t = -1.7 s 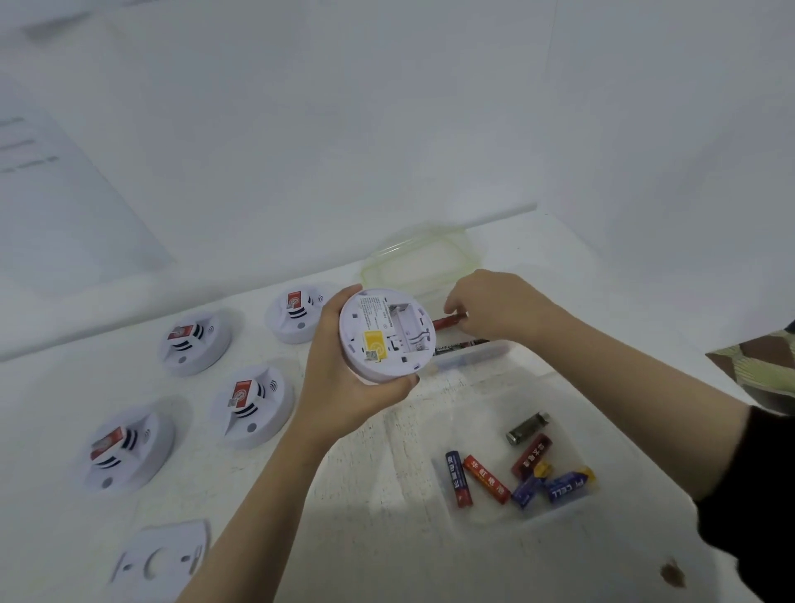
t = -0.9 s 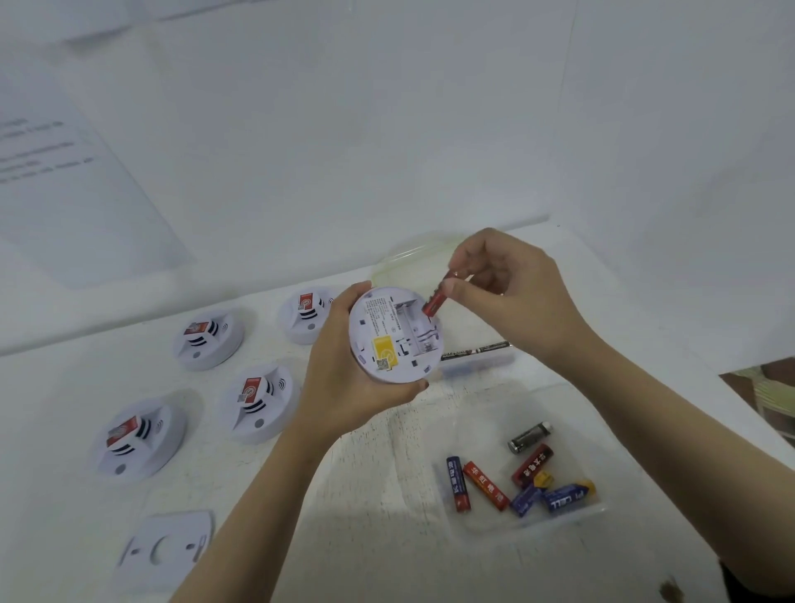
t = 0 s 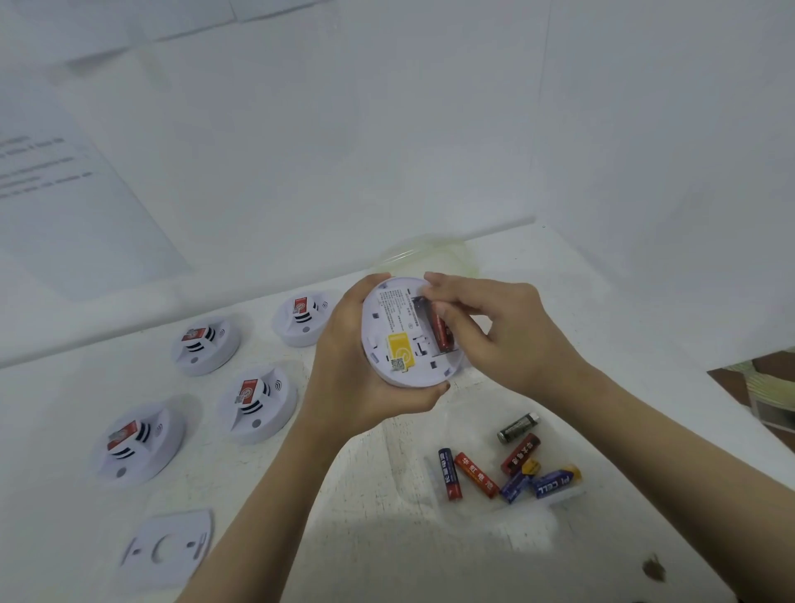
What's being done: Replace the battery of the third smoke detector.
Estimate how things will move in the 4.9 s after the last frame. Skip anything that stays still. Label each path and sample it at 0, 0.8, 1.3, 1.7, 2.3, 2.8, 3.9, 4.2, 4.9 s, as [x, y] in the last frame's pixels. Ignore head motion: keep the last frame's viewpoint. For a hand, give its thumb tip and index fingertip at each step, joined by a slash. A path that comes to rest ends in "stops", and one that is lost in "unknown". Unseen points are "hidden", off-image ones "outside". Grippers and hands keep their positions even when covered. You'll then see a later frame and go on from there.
white round smoke detector: [411, 332] [397, 308] [400, 315] [390, 314] [385, 321] [371, 328] [274, 383] [175, 424] outside
red AA battery: [441, 327] [423, 291] [428, 307] [411, 305] [404, 313] [390, 318] [301, 366] [202, 402] [21, 549]
red AA battery: hidden hidden hidden hidden [465, 343] [413, 306] [288, 373] [193, 408] [5, 556]
white mounting plate: [166, 548] [166, 548] [166, 548] [166, 548] [166, 548] [166, 548] [166, 548] [166, 548] [145, 558]
left hand: [445, 383]/[421, 284] [436, 351]/[380, 260] [437, 359]/[398, 259] [426, 358]/[378, 268] [412, 366]/[373, 283] [408, 367]/[359, 290] [323, 431]/[252, 337] [228, 475]/[150, 374] outside
right hand: [441, 303]/[422, 286] [431, 300]/[421, 247] [442, 303]/[419, 275] [463, 318]/[455, 310] [471, 327]/[470, 333] [412, 305]/[409, 300] [299, 394]/[280, 329] [207, 428]/[182, 363] [123, 602]/[140, 511]

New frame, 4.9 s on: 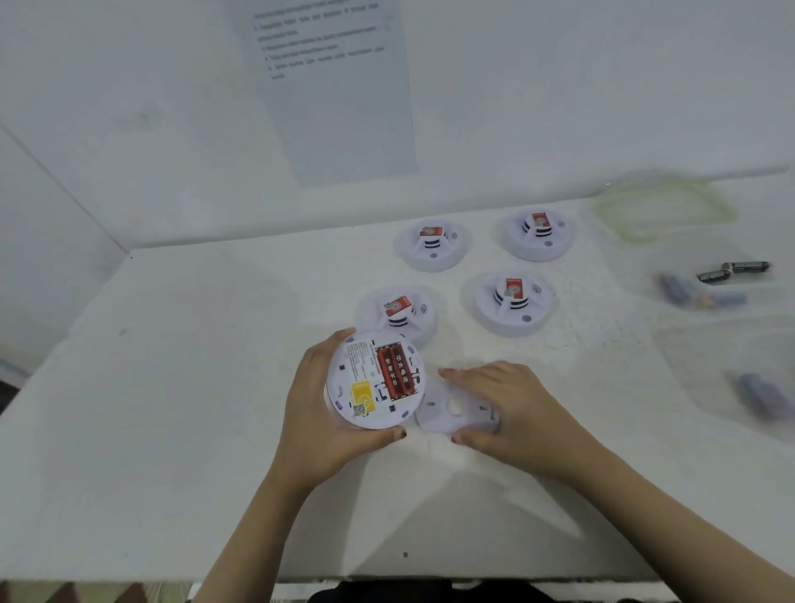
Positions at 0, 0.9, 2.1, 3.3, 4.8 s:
white round smoke detector: [375, 379] [336, 403] [337, 404] [357, 396] [361, 400]
white mounting plate: [456, 408] [336, 399] [332, 400] hidden hidden
left hand: [404, 434]/[361, 331] [352, 449]/[314, 365] [359, 450]/[318, 363] [357, 444]/[334, 359] [359, 450]/[337, 363]
right hand: [451, 437]/[439, 370] [343, 423]/[326, 343] [315, 410]/[328, 361] [368, 436]/[356, 349] [373, 439]/[361, 354]

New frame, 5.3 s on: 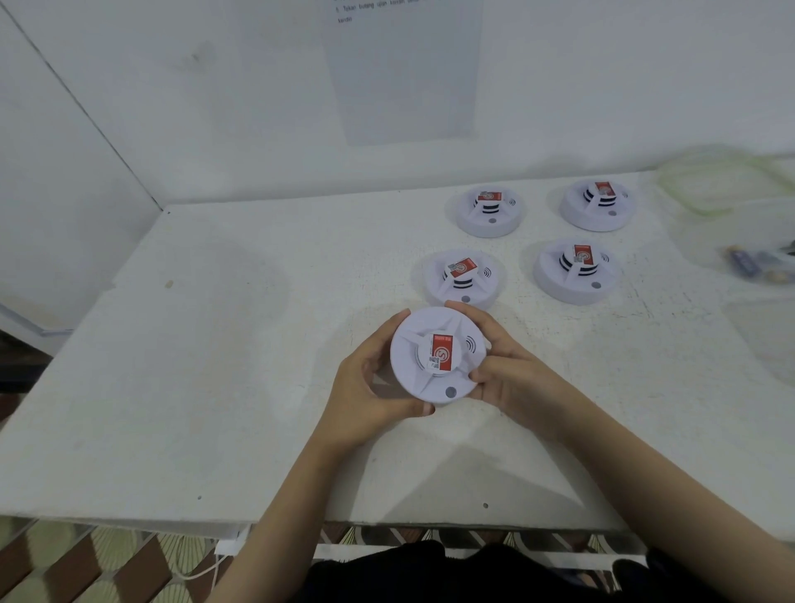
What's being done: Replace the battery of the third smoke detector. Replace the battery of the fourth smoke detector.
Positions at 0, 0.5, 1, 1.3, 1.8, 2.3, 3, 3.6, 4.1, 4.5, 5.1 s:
white round smoke detector: [439, 354] [439, 355] [439, 355] [440, 354] [439, 354] [440, 354] [438, 354] [439, 354] [424, 331] [392, 234] [402, 227]
left hand: [439, 398]/[414, 314] [436, 399]/[415, 314] [437, 403]/[415, 314] [440, 400]/[414, 315] [437, 401]/[413, 316] [439, 401]/[412, 314] [444, 398]/[404, 308] [443, 399]/[410, 317] [436, 375]/[407, 301] [410, 267]/[388, 221] [423, 232]/[372, 197]
right hand: [466, 375]/[442, 309] [466, 375]/[444, 310] [475, 378]/[444, 313] [472, 374]/[444, 313] [471, 372]/[446, 311] [471, 372]/[446, 310] [470, 375]/[446, 309] [469, 373]/[445, 308] [495, 340]/[467, 311] [516, 350]/[499, 344] [517, 347]/[499, 343]

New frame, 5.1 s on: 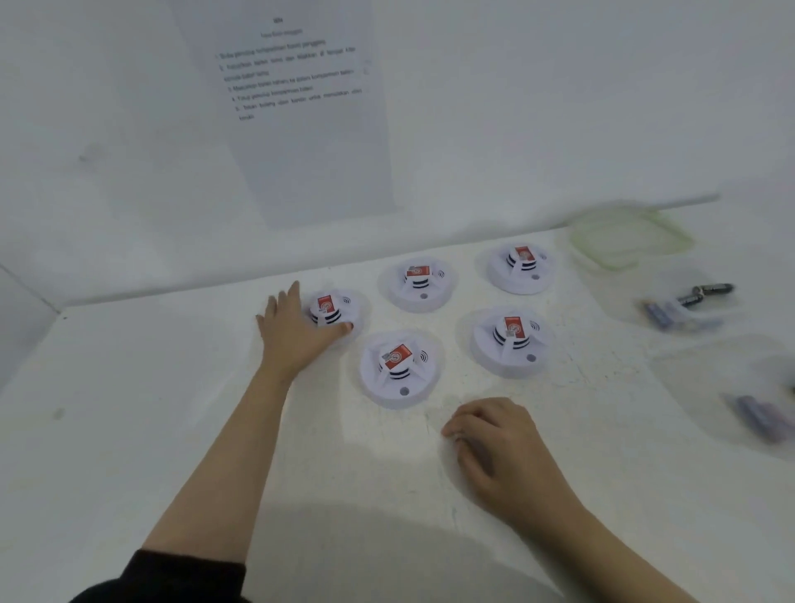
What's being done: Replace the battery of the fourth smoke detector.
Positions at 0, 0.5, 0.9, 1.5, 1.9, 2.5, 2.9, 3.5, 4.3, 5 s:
white round smoke detector: [419, 282] [425, 282] [412, 275] [448, 360] [470, 392] [469, 427] [474, 429] [510, 419] [627, 384] [783, 360]
white mounting plate: hidden hidden hidden [461, 350] [474, 383] [473, 413] [485, 416] [555, 424] [620, 461] [620, 461]
dark red AA battery: hidden hidden hidden hidden hidden hidden hidden hidden [645, 386] outside
blue and gold AA battery: hidden hidden hidden hidden hidden hidden hidden hidden [637, 385] [791, 362]
left hand: [353, 320]/[298, 284] [440, 306]/[415, 249] [429, 296]/[409, 231] [441, 416]/[428, 320] [469, 454]/[447, 342] [481, 497]/[472, 370] [492, 500]/[484, 367] [529, 484]/[516, 366] [651, 440]/[604, 319] outside/[746, 292]
right hand: [464, 444]/[445, 439] [474, 437]/[452, 431] [476, 434]/[454, 431] [499, 381]/[500, 320] [464, 433]/[469, 345] [474, 467]/[445, 383] [494, 461]/[473, 383] [575, 477]/[549, 394] [672, 384]/[662, 363] outside

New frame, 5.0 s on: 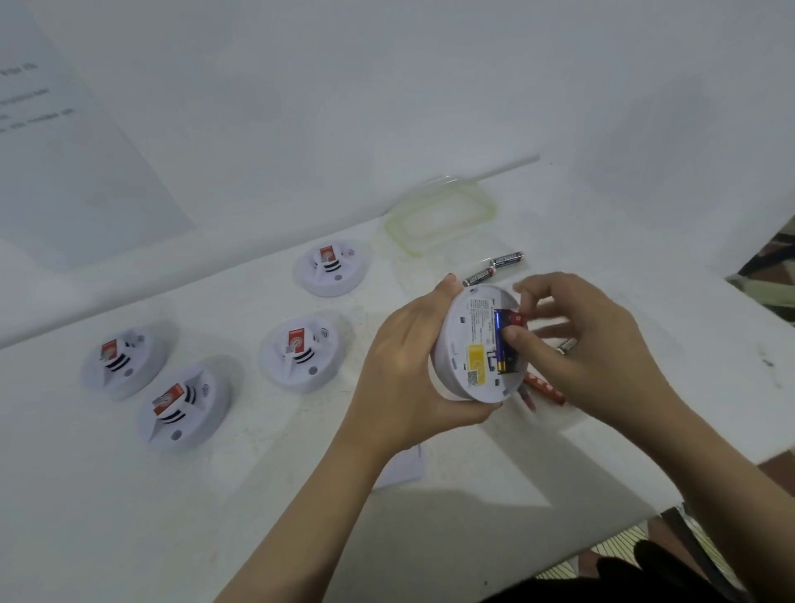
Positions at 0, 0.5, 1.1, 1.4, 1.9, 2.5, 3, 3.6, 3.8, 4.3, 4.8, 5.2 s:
white round smoke detector: [479, 344] [509, 317] [512, 317] [515, 316] [512, 321] [502, 313] [503, 299] [463, 274] [445, 273] [446, 277] [453, 274] [453, 268]
dark red AA battery: [515, 326] [549, 350] stops
blue and gold AA battery: [501, 341] [514, 317] [520, 323] [520, 322] [519, 326] [515, 321] [577, 398] stops
black and silver AA battery: [507, 260] [507, 260] [507, 260] [507, 260] [507, 260] [507, 260] [507, 260] [507, 260] [503, 261] [486, 246] [480, 260] [470, 264]
left hand: [501, 384]/[448, 281] [531, 361]/[478, 256] [537, 365]/[495, 265] [545, 361]/[501, 265] [536, 371]/[511, 270] [524, 362]/[506, 271] [532, 349]/[503, 257] [489, 317]/[440, 239] [475, 321]/[421, 239] [474, 320]/[422, 241] [479, 324]/[434, 238] [489, 303]/[438, 222]
right hand: [504, 329]/[520, 317] [568, 325]/[562, 279] [544, 343]/[518, 289] [540, 348]/[516, 293] [538, 342]/[512, 288] [540, 327]/[514, 296] [551, 312]/[513, 263] [515, 245]/[501, 240] [526, 252]/[530, 254] [492, 235]/[490, 216] [476, 246]/[470, 234] [480, 248]/[460, 239]

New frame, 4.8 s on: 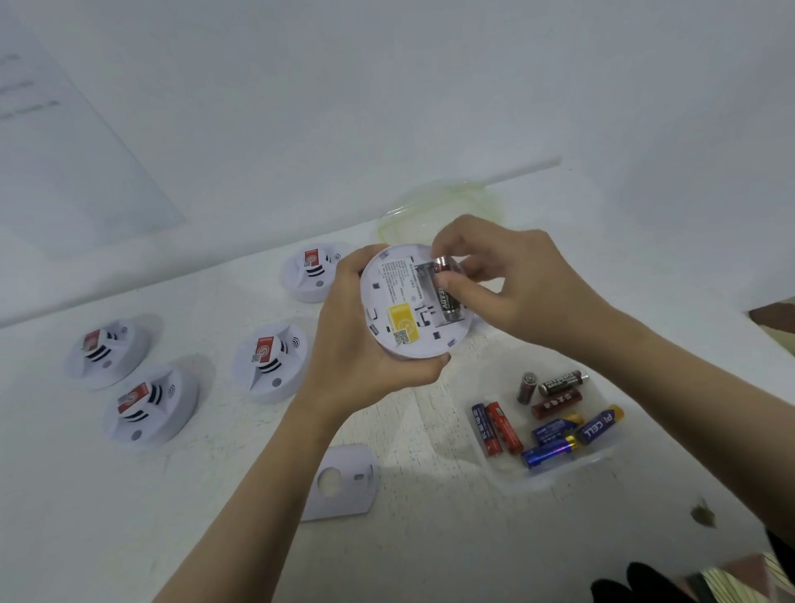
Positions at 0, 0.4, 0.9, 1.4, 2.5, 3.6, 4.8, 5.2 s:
white round smoke detector: [416, 301] [409, 298] [390, 303] [381, 306] [249, 402] [171, 534] stops
white mounting plate: [334, 482] [334, 482] [334, 482] [334, 482] [334, 482] [235, 511] [203, 515] [197, 519]
black and silver AA battery: [447, 287] [427, 288] [398, 286] [384, 290] outside hidden hidden hidden
black and silver AA battery: [474, 292] [474, 292] [461, 296] [422, 254] [282, 374] hidden hidden hidden
left hand: [442, 358]/[397, 260] [446, 340]/[396, 245] [420, 343]/[366, 255] [417, 343]/[355, 264] [310, 447]/[222, 344] outside/[176, 467] [178, 602]/[164, 474] outside/[160, 482]
right hand: [441, 273]/[435, 259] [447, 275]/[427, 262] [474, 282]/[455, 278] [426, 262]/[427, 249] [289, 399]/[284, 314] [194, 579]/[202, 472] [134, 595]/[168, 502] [115, 598]/[171, 499]

